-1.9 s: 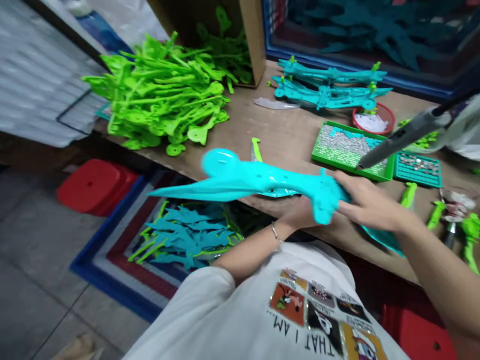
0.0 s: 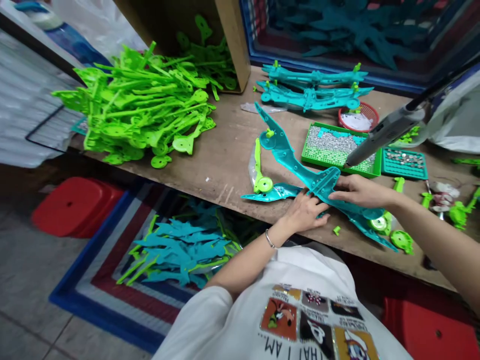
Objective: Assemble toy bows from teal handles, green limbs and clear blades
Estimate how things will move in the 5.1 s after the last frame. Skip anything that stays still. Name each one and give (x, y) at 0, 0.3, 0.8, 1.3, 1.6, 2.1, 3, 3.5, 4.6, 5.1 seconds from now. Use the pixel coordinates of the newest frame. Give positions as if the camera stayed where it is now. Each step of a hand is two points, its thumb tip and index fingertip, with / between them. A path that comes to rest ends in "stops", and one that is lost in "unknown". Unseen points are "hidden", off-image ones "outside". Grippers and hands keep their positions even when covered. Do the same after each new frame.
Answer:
teal bow handle cover shell: (323, 185) (318, 183) (316, 180) (316, 180) (316, 180) (316, 181) (329, 180) (339, 190) (330, 198) (325, 200)
small green peg: (337, 230) (337, 230) (352, 220) (367, 209) (377, 202) hidden hidden hidden hidden hidden
left hand: (328, 215)/(328, 208) (328, 215)/(325, 208) (327, 213)/(327, 207) (327, 213)/(327, 207) (327, 213)/(327, 207) (328, 213)/(328, 207) (328, 216)/(333, 203) (328, 213)/(328, 207) (332, 222)/(326, 208) (277, 218)/(282, 210)
right hand: (330, 198)/(332, 201) (330, 191)/(333, 193) (342, 235)/(330, 230) (386, 203)/(375, 201) (378, 203)/(374, 199) (374, 204)/(368, 202) (366, 194)/(358, 180) (362, 206)/(349, 184) (346, 206)/(333, 191) (343, 208)/(333, 188)

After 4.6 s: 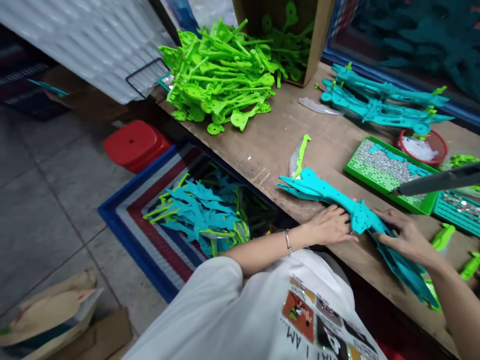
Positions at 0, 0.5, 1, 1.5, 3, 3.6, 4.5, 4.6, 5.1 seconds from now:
teal bow handle cover shell: (360, 216) (353, 216) (353, 215) (347, 214) (346, 203) (351, 208) (372, 215) stops
green limb with clear blade: (299, 158) (299, 158) (299, 158) (300, 155) (313, 155) (297, 156) (303, 157) stops
green limb with clear blade: (441, 241) (441, 241) (441, 241) (439, 249) (434, 236) (445, 237) (465, 230) (462, 228) (434, 223)
left hand: (356, 241)/(353, 225) (308, 216)/(314, 211) (356, 194)/(359, 182) (365, 221)/(360, 206) (436, 261)/(393, 237) (414, 237)/(391, 227) (353, 197)/(342, 198) (359, 196)/(341, 199) (311, 172)/(304, 182)
right hand: (376, 230)/(367, 210) (372, 232)/(367, 208) (369, 249)/(363, 246) (359, 223)/(351, 221) (443, 273)/(421, 265) (363, 216)/(362, 216) (327, 201)/(326, 199) (324, 193)/(325, 194) (325, 195)/(323, 194)

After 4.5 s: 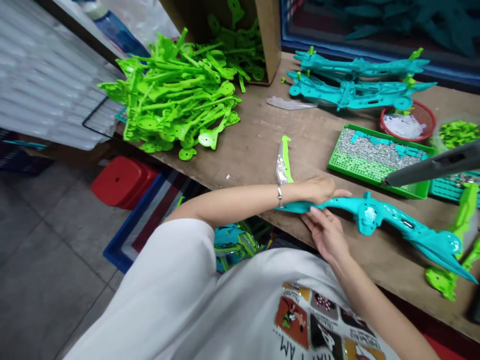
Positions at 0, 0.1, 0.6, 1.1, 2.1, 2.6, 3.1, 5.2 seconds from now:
teal bow handle cover shell: (367, 212) (367, 213) (366, 215) (362, 213) (361, 201) (363, 198) (362, 198) (353, 200)
green limb with clear blade: (284, 162) (284, 163) (284, 164) (287, 163) (294, 154) stops
green limb with clear blade: (467, 217) (463, 216) (430, 221) (442, 216) (464, 207) stops
gray electric screwdriver: (439, 165) (439, 165) (439, 165) (439, 165) (439, 165) (441, 128) (418, 143) outside
left hand: (343, 196)/(332, 198) (348, 196)/(332, 201) (290, 184)/(287, 193) (288, 190)/(286, 200) (287, 192)/(289, 196) (284, 190)/(288, 191) (284, 190)/(289, 192) unknown
right hand: (313, 211)/(313, 206) (308, 203)/(311, 202) (309, 206)/(308, 203) (306, 205)/(306, 203) (377, 200)/(398, 189) (385, 138)/(396, 129) (374, 137)/(378, 135) outside

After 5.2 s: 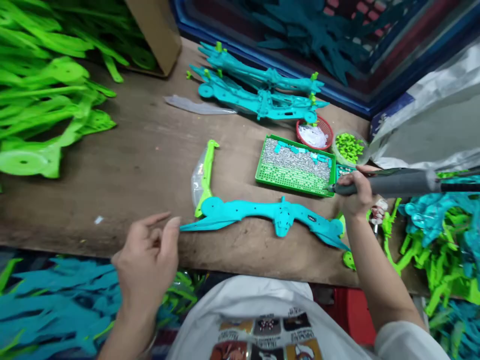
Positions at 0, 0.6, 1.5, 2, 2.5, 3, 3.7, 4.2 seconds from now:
gray electric screwdriver: (390, 183) (378, 178) (438, 270) (414, 259) (426, 241) (412, 216) (391, 192) (380, 180)
right hand: (358, 172)/(361, 169) (348, 169)/(349, 169) (383, 246)/(389, 241) (362, 247)/(366, 246) (388, 237)/(390, 225) (365, 211)/(367, 201) unknown

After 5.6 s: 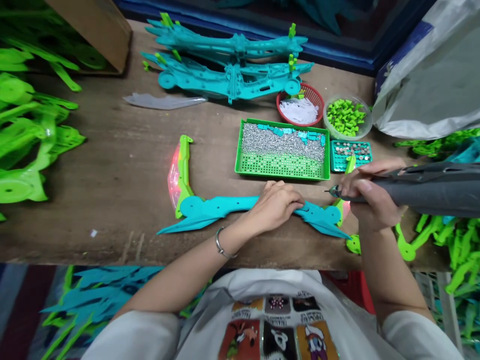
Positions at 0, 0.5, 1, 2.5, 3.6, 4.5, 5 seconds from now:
gray electric screwdriver: (416, 190) (402, 208) (391, 224) (398, 228) (374, 161) (405, 196) (378, 212)
left hand: (302, 204)/(304, 206) (304, 203)/(300, 207) (303, 202)/(299, 208) (302, 213)/(304, 215) (299, 224)/(305, 212) (301, 224)/(308, 211) (304, 227)/(308, 214)

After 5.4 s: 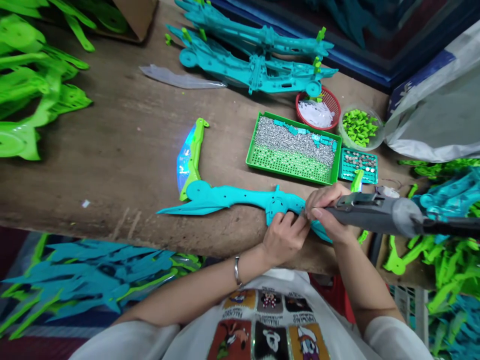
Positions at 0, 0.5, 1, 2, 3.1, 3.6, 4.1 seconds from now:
teal bow handle cover shell: (277, 204) (269, 196) (268, 202) (271, 202) (275, 201) (277, 209) (277, 208)
gray electric screwdriver: (373, 213) (435, 200) (404, 162) (370, 160) (408, 224) (386, 166) (377, 164)
left hand: (306, 227)/(308, 220) (299, 211)/(302, 195) (298, 211)/(296, 192) (291, 209)/(289, 191) (289, 210)/(292, 190) (290, 223)/(281, 184) (289, 230)/(279, 190)
right hand: (310, 211)/(318, 207) (373, 189)/(382, 177) (352, 156)/(357, 149) (335, 153)/(338, 148) (349, 223)/(354, 214) (341, 159)/(346, 153) (334, 161)/(340, 154)

